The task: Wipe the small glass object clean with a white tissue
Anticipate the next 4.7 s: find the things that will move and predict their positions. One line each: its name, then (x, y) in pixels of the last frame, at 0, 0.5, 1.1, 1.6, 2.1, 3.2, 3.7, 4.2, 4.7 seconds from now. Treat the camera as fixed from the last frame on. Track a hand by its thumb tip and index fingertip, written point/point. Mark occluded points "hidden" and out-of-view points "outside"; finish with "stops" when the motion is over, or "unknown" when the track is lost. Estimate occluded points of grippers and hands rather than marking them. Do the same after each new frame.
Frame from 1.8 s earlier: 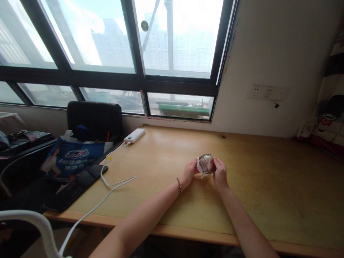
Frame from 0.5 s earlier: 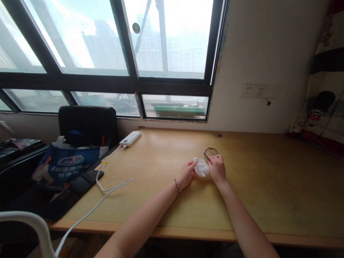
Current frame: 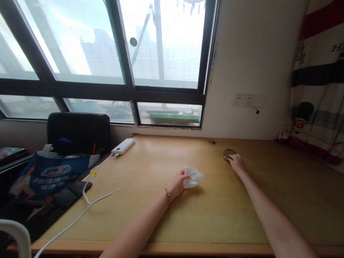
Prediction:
small glass ashtray: (230, 155) (239, 154) stops
left hand: (192, 178)/(193, 172) (191, 179)/(193, 173) (191, 173)/(193, 171) (191, 174)/(193, 175) (190, 171)/(192, 173) (189, 174)/(192, 174) (190, 173)/(193, 174) (187, 168)/(191, 171) (188, 173)/(190, 171)
right hand: (229, 158)/(227, 157) (239, 157)/(238, 156) (193, 173)/(194, 171) (204, 169)/(202, 169) (202, 171)/(199, 169) (198, 176)/(197, 172) (203, 171)/(202, 168) (200, 175)/(198, 173) (203, 174)/(201, 172)

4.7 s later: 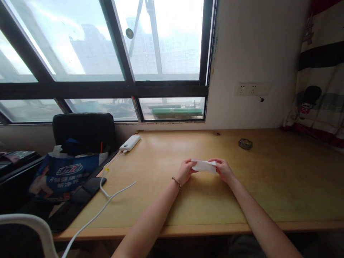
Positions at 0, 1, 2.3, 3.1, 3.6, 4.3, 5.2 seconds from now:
white tissue: (204, 166) (211, 160) (214, 169) (200, 162) (198, 161) (201, 159) (206, 163)
left hand: (197, 163)/(198, 161) (196, 167)/(198, 168) (212, 179)/(215, 178) (207, 167)/(210, 168) (205, 166)/(209, 168) (207, 169)/(208, 171) (207, 173)/(208, 176)
right hand: (212, 163)/(209, 162) (220, 157)/(223, 158) (214, 158)/(217, 158) (210, 166)/(203, 159) (209, 167)/(203, 161) (208, 170)/(201, 164) (208, 168)/(201, 160)

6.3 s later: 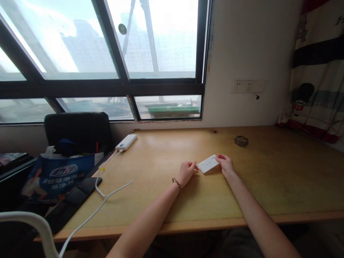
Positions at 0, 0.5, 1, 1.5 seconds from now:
white tissue: (208, 164) (204, 165) (207, 165) (251, 164)
left hand: (196, 161)/(199, 170) (208, 177)/(209, 176) stops
right hand: (216, 158)/(218, 155) (207, 165)/(208, 159) (210, 168)/(207, 161) (254, 166)/(250, 165)

